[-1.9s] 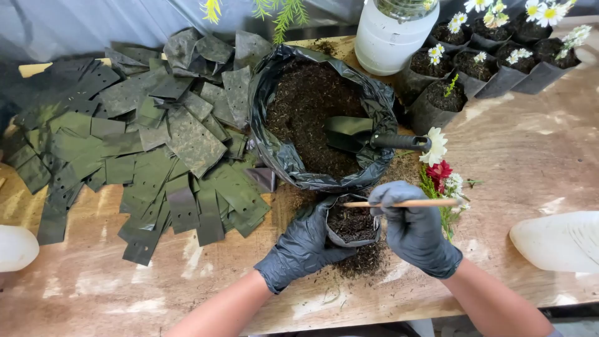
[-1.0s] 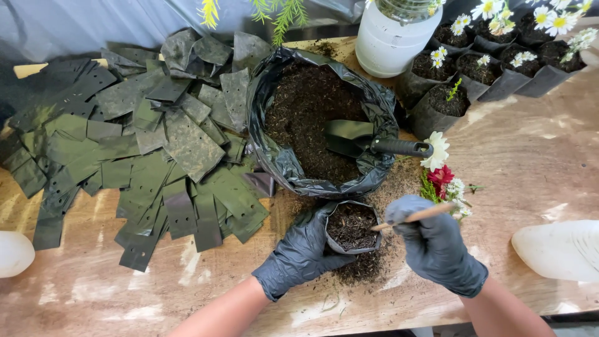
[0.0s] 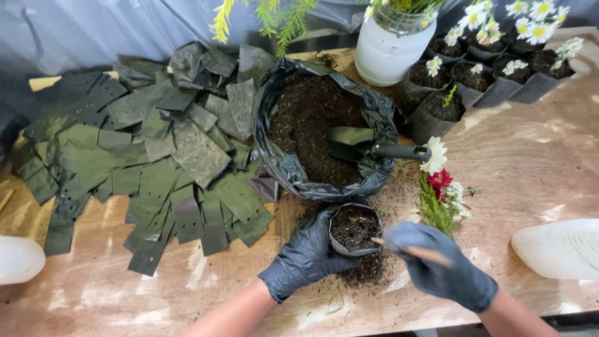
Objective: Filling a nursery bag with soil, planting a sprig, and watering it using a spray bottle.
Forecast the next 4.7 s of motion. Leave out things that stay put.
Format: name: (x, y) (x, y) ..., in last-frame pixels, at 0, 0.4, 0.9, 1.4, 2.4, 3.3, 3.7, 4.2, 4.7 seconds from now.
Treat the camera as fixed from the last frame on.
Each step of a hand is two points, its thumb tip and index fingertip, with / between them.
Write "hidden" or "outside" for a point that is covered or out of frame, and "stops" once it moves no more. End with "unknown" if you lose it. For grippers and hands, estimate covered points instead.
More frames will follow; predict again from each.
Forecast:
wooden stick: (414, 251) (387, 264) (370, 257) stops
garden trowel: (374, 148) (374, 148) (365, 138) (364, 138) (416, 170) (382, 137) (349, 128) (383, 139) (433, 210)
left hand: (362, 263)/(347, 206) (359, 260)/(344, 206) (357, 261)/(342, 206) (356, 260)/(346, 207) (355, 257)/(350, 208) (355, 255)/(346, 199) (356, 256)/(345, 197) (355, 256)/(344, 196) (351, 254)/(340, 201)
right hand: (404, 253)/(393, 248) (429, 249)/(401, 237) (374, 132)/(380, 128) (379, 136)/(383, 139) (461, 149)/(467, 149) (390, 141)/(392, 136) (362, 126)/(363, 127) (414, 126)/(429, 129) (482, 204)/(487, 195)

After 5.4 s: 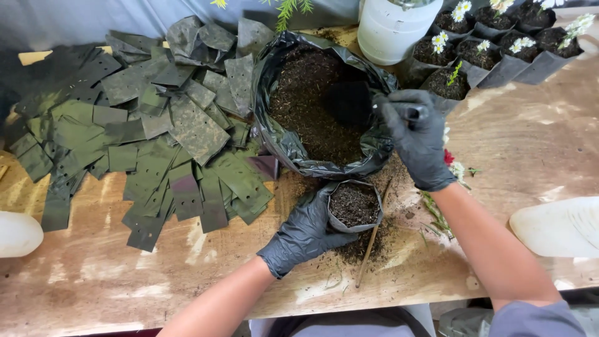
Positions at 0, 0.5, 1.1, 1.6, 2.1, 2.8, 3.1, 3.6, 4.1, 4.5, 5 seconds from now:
wooden stick: (373, 234) (373, 234) (373, 234) (373, 234) (385, 250) (401, 190) (430, 197) (421, 173) (364, 167) (393, 194) (447, 185)
garden trowel: (373, 107) (390, 123) (434, 166) (375, 116) stops
left hand: (361, 235)/(344, 176) (362, 237)/(346, 177) (360, 234)/(348, 182) (359, 230)/(345, 175) (357, 233)/(345, 182) (366, 231)/(351, 170) (361, 234)/(348, 186) (362, 233)/(350, 185) (366, 228)/(362, 188) (364, 229)/(356, 186) (361, 231)/(347, 180)
right hand: (377, 105)/(381, 108) (427, 110)/(437, 108) (456, 172)/(466, 177) (402, 207)/(397, 185) (408, 233)/(392, 231) (371, 192)/(366, 196) (400, 205)/(387, 200) (392, 184)/(383, 178) (357, 184)/(343, 177) (366, 207)/(356, 203) (412, 200)/(404, 196)

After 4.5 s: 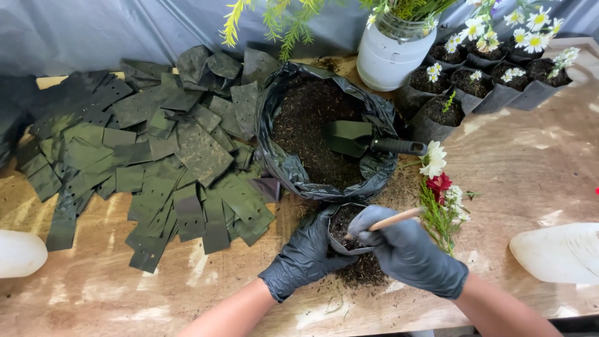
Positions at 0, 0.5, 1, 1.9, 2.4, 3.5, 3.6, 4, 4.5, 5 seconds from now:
wooden stick: (386, 222) (436, 215) (382, 202) (436, 220) (384, 194) (393, 226) (432, 224) (443, 208) (412, 238) (412, 238)
left hand: (360, 253)/(352, 210) (357, 255)/(343, 204) (360, 255)/(351, 210) (356, 258)/(340, 204) (358, 256)/(345, 204) (356, 256)/(350, 207) (355, 257)/(344, 203) (359, 264)/(343, 200) (328, 241)/(337, 210) (335, 252)/(334, 203)
right hand: (362, 232)/(352, 228) (406, 226)/(398, 222) (361, 217)/(350, 212) (405, 232)/(400, 229) (369, 208)/(358, 203) (371, 240)/(361, 237) (406, 233)/(398, 227) (431, 205)/(432, 191) (342, 263)/(357, 203) (347, 260)/(362, 207)

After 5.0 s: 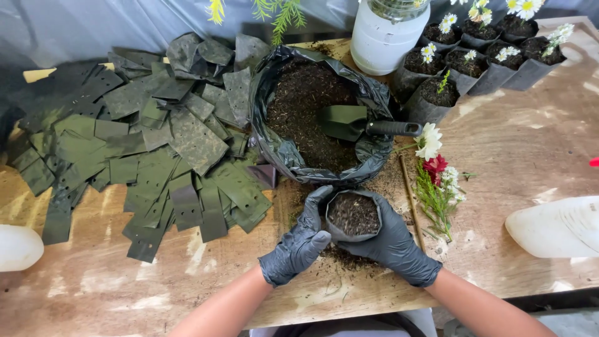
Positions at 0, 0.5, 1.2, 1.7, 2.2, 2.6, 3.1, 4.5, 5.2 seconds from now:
garden trowel: (365, 125) (365, 125) (364, 127) (340, 117) (389, 129) (424, 189) (423, 194) (395, 124) (408, 140)
left hand: (331, 234)/(329, 187) (358, 247)/(334, 191) (357, 248)/(338, 192) (358, 247)/(340, 192) (354, 249)/(338, 192) stops
right hand: (343, 244)/(358, 192) (379, 222)/(379, 188) (394, 139)/(403, 123) (343, 123)/(343, 112) (424, 112)/(417, 114) (469, 174)/(463, 166) (470, 181)/(467, 172) (423, 128)/(435, 118) (461, 125)/(457, 126)

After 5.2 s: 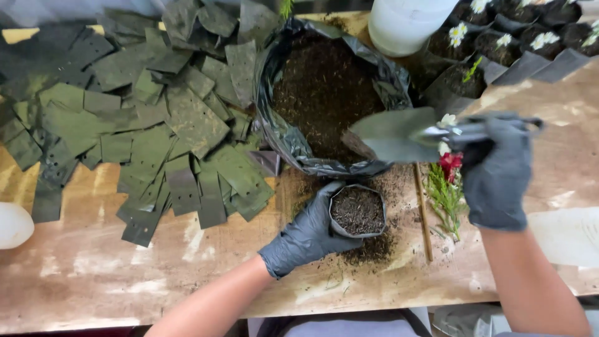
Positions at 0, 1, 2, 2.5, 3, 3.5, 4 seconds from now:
garden trowel: (432, 135) (386, 118) stops
soil-filled black nursery bag: (358, 212) (357, 210) (379, 228) stops
branched green sprig: (445, 198) (445, 198) (395, 178) (374, 166) (371, 163) (383, 193) (400, 211)
left hand: (360, 245)/(348, 183) (357, 240)/(341, 186) (396, 228)/(392, 210) (369, 212)/(367, 200) (363, 216)/(360, 199) (353, 230)/(340, 201) (370, 239)/(374, 215)
right hand: (493, 121)/(489, 122) (455, 143)/(465, 116) (391, 205)/(395, 199) (379, 203)/(382, 200) (376, 216)/(383, 214) (375, 238)/(378, 222) (387, 244)/(397, 231)

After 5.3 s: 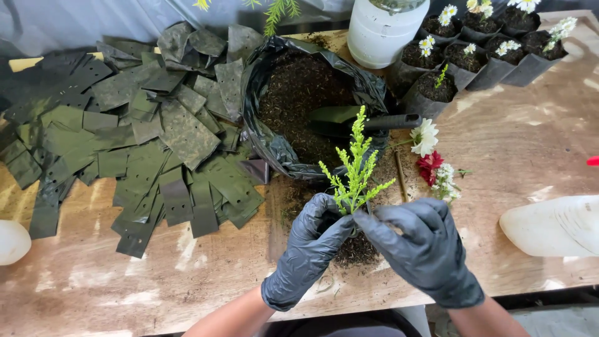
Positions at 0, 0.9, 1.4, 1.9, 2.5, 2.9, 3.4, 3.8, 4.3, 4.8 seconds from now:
branched green sprig: (356, 168) (352, 164) (355, 164) (365, 169) (357, 180) (371, 187) (400, 189) (437, 190) (431, 176) (431, 176)
small green cutting: hidden hidden hidden hidden hidden hidden hidden hidden (381, 201) (354, 186)
left hand: (349, 221)/(341, 210) (346, 215)/(340, 211) (345, 214)/(342, 208) (343, 213)/(344, 205) (333, 214)/(334, 196) (336, 215)/(338, 200) (408, 243)/(394, 233) (422, 214)/(434, 206) (377, 221)/(383, 214) (338, 200)/(340, 181)
right hand: (372, 218)/(361, 212) (352, 203)/(355, 200) (355, 207)/(352, 202) (357, 212)/(354, 203) (345, 212)/(348, 204) (352, 210)/(359, 200) (442, 190)/(446, 187) (449, 220)/(449, 224) (400, 227)/(405, 215) (355, 201)/(363, 187)

